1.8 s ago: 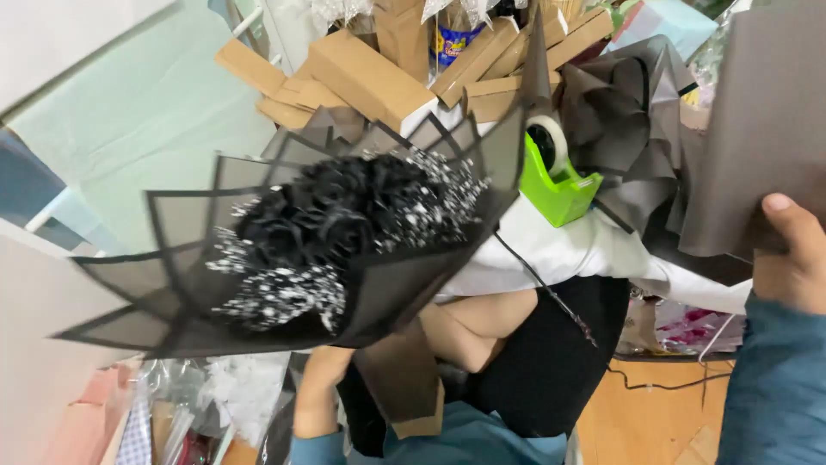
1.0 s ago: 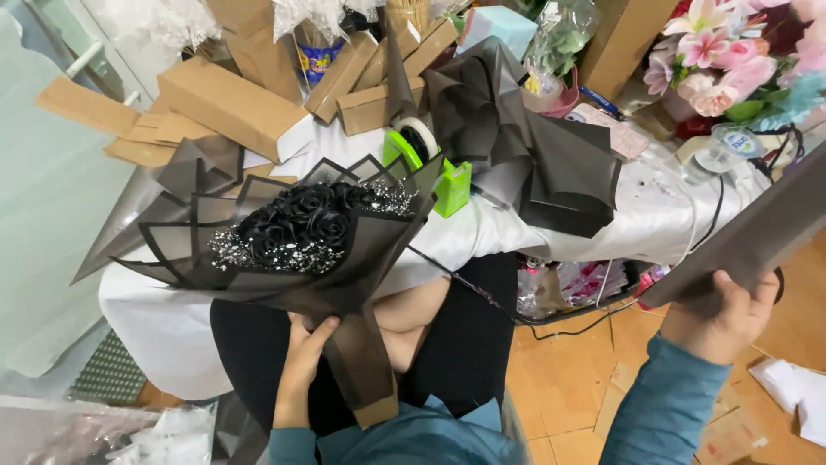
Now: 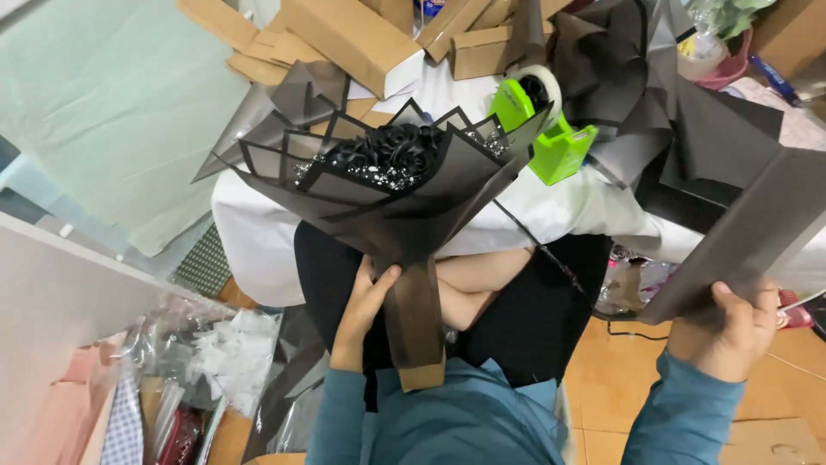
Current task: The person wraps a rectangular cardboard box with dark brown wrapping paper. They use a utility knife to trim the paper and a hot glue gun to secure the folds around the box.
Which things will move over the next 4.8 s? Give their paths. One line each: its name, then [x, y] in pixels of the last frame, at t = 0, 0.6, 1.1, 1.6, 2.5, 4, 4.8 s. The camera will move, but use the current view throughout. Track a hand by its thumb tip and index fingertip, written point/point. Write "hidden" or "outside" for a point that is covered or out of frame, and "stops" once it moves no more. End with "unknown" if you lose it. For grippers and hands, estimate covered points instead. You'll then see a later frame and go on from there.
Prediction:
dark brown wrapping paper sheet: [742, 235] [503, 294] [356, 304] [333, 316] [330, 291] [412, 293] [457, 306]
blue utility knife: hidden hidden hidden hidden [634, 187] [519, 328] [530, 306]
left hand: [396, 266]/[388, 239] [363, 372]/[397, 313] [367, 311]/[362, 287] [346, 315]/[367, 294] [329, 303]/[326, 279] [446, 340]/[429, 305] [429, 320]/[445, 325]
right hand: [721, 288]/[742, 267] [527, 327]/[539, 313] [577, 249]/[575, 243] [592, 183]/[599, 153] [635, 212]/[649, 198] [468, 359]/[452, 336] [476, 333]/[491, 347]

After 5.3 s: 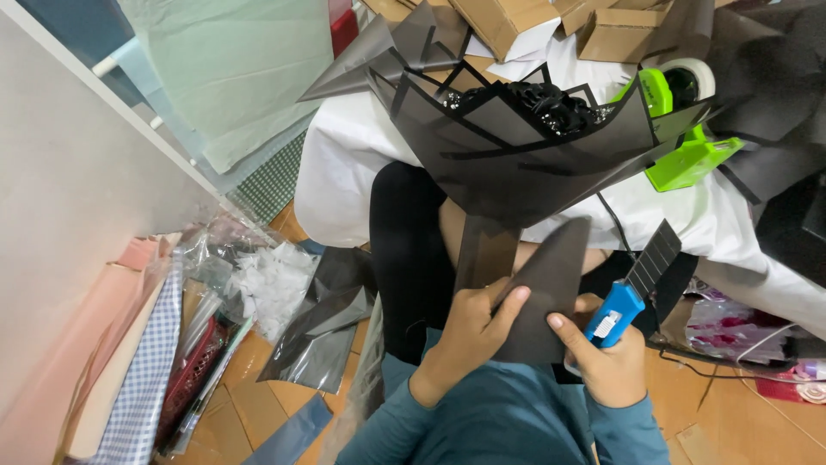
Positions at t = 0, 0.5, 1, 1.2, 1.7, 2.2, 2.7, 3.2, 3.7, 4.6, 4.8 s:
dark brown wrapping paper sheet: [545, 294] [371, 229] [386, 235] [425, 241] [425, 239] [458, 245] [458, 246] [474, 259] [505, 269] [456, 251] [469, 260]
blue utility knife: [622, 304] [525, 336] [517, 335] [514, 321] [523, 326] [534, 324] [536, 320] [544, 323] [569, 319] [595, 352] [581, 350]
left hand: [524, 291]/[517, 317] [361, 234]/[376, 221] [381, 237]/[399, 233] [413, 243]/[411, 283] [415, 246]/[410, 282] [438, 253]/[444, 272] [443, 258]/[440, 285] [459, 270]/[446, 297] [483, 274]/[471, 299] [446, 256]/[439, 295] [458, 262]/[443, 299]
right hand: [557, 318]/[569, 312] [533, 357]/[530, 351] [525, 356]/[519, 346] [518, 340]/[514, 324] [521, 347]/[526, 324] [530, 344]/[538, 322] [531, 340]/[539, 318] [538, 341]/[548, 322] [563, 338]/[574, 318] [595, 375]/[599, 352] [581, 372]/[588, 345]

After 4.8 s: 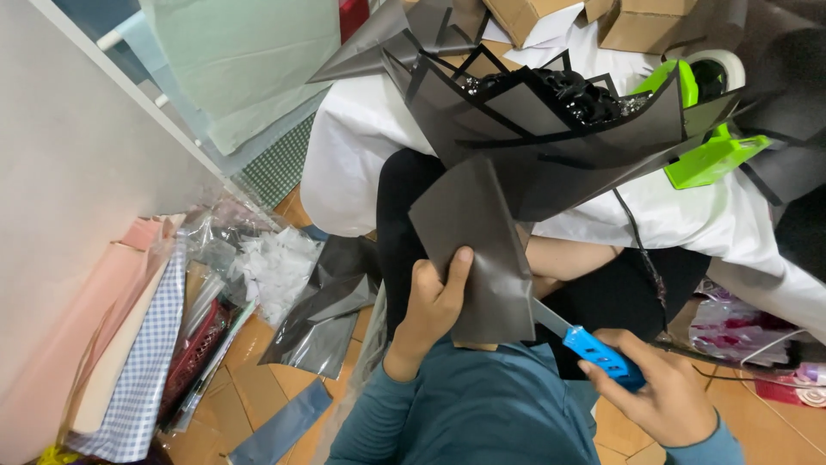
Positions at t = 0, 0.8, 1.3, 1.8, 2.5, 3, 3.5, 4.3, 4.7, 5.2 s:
dark brown wrapping paper sheet: [480, 252] [491, 263] [438, 255] [501, 280] [547, 300] [553, 300] [550, 297] [495, 320] [484, 324] [485, 326]
dark brown wrapping paper offcut: hidden hidden hidden hidden [384, 116] [388, 130] [405, 111] [403, 124] stops
blue utility knife: [589, 346] [696, 244] [676, 217] [655, 189] stops
left hand: [469, 253]/[451, 290] [485, 275]/[456, 292] [430, 276]/[424, 268] [491, 317]/[482, 302] [384, 129]/[385, 126] [371, 124]/[371, 124] [387, 104]/[382, 113] [464, 287]/[458, 284] [443, 308]/[445, 308] [437, 294]/[444, 305]
right hand: [587, 369]/[596, 341] [683, 275]/[720, 254] [638, 182]/[664, 179] [499, 312]/[500, 292] [550, 309]/[547, 297] [554, 307]/[553, 297] [552, 305]/[555, 293] [501, 311]/[503, 310] [526, 320]/[525, 313] [523, 322]/[527, 314]

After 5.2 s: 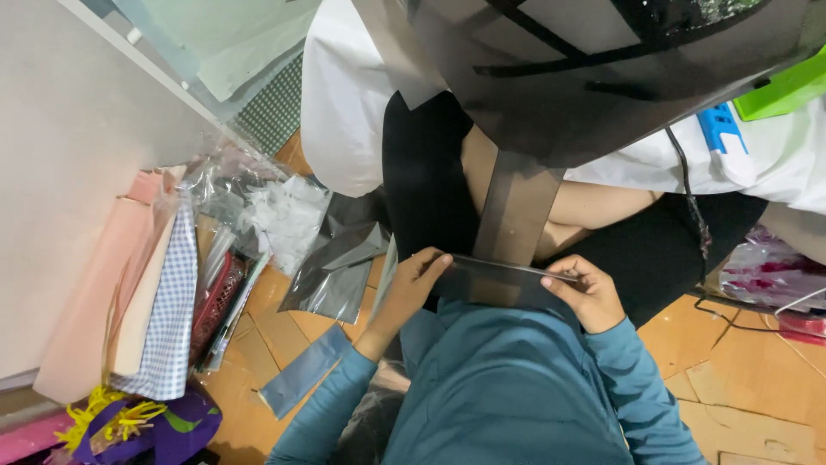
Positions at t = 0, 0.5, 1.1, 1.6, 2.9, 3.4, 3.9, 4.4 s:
black rose bouquet in dark wrap with cardboard box base: [561, 90] [561, 90] [553, 72] [621, 51] outside hidden outside outside
dark brown wrapping paper sheet: [501, 287] [491, 285] [511, 286] [531, 293] [661, 198] [636, 184] [470, 224] [413, 236]
blue hot glue gun: hidden hidden hidden hidden outside outside outside [575, 1]
left hand: [449, 256]/[456, 267] [450, 254]/[459, 255] [476, 255]/[486, 254] [492, 258]/[505, 263] [636, 104]/[652, 106] [728, 168]/[570, 58] [480, 173]/[417, 106] [386, 199]/[308, 137]
right hand: [543, 281]/[547, 272] [537, 268]/[534, 259] [553, 255]/[546, 231] [586, 259]/[583, 229] [798, 113]/[809, 89] [745, 125]/[806, 46] [518, 182]/[532, 140] [591, 34]/[610, 19]

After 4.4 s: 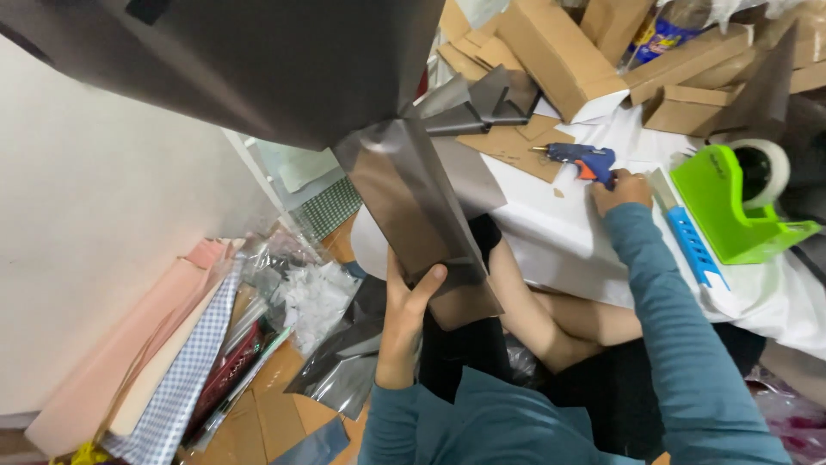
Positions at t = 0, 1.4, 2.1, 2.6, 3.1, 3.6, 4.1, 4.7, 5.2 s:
black rose bouquet in dark wrap with cardboard box base: [329, 97] [424, 119] [335, 150] [319, 161] [328, 158] [319, 155] [303, 152] [297, 153] [297, 147]
dark brown wrapping paper sheet: [462, 300] [492, 312] [486, 309] [474, 303] [475, 304] [470, 301] [462, 294] stops
blue hot glue gun: [585, 160] [610, 314] [574, 329] [555, 326] [557, 328] [553, 338] [552, 348] [557, 346] [663, 275]
left hand: [451, 266]/[394, 222] [484, 284]/[450, 242] [473, 278]/[432, 236] [461, 276]/[420, 237] [464, 278]/[423, 238] [453, 272]/[415, 233] [439, 264]/[397, 227] stops
right hand: [598, 183]/[612, 175] [583, 337]/[583, 320] [551, 352]/[545, 348] [535, 351]/[534, 343] [541, 361]/[540, 354] [543, 371]/[541, 363] [542, 381]/[542, 377] [546, 372]/[549, 374] [638, 290]/[634, 287]

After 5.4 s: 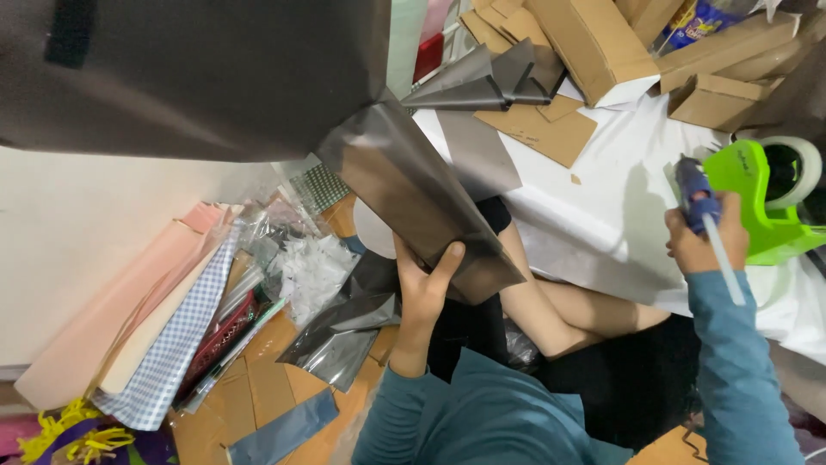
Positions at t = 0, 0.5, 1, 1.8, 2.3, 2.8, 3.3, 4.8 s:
black rose bouquet in dark wrap with cardboard box base: [316, 103] [328, 92] [345, 88] [462, 84] [508, 87] [517, 85] [513, 88] [694, 104]
dark brown wrapping paper sheet: [485, 274] [486, 272] [492, 272] [506, 296] [505, 311] [504, 319] [497, 318] [552, 320]
blue hot glue gun: [697, 200] [597, 176] [589, 177] [608, 181] stops
left hand: [458, 244]/[415, 201] [461, 242]/[422, 204] [470, 243]/[431, 204] [511, 268]/[469, 213] [513, 281]/[478, 212] [513, 284]/[486, 225] [507, 277]/[481, 219] [540, 279]/[531, 227]
right hand: [673, 213]/[701, 203] [614, 200]/[613, 170] [599, 206]/[601, 164] [538, 284]/[523, 219] [537, 284]/[532, 224] [527, 323]/[537, 232] [520, 356]/[531, 260] [629, 242]/[643, 193]

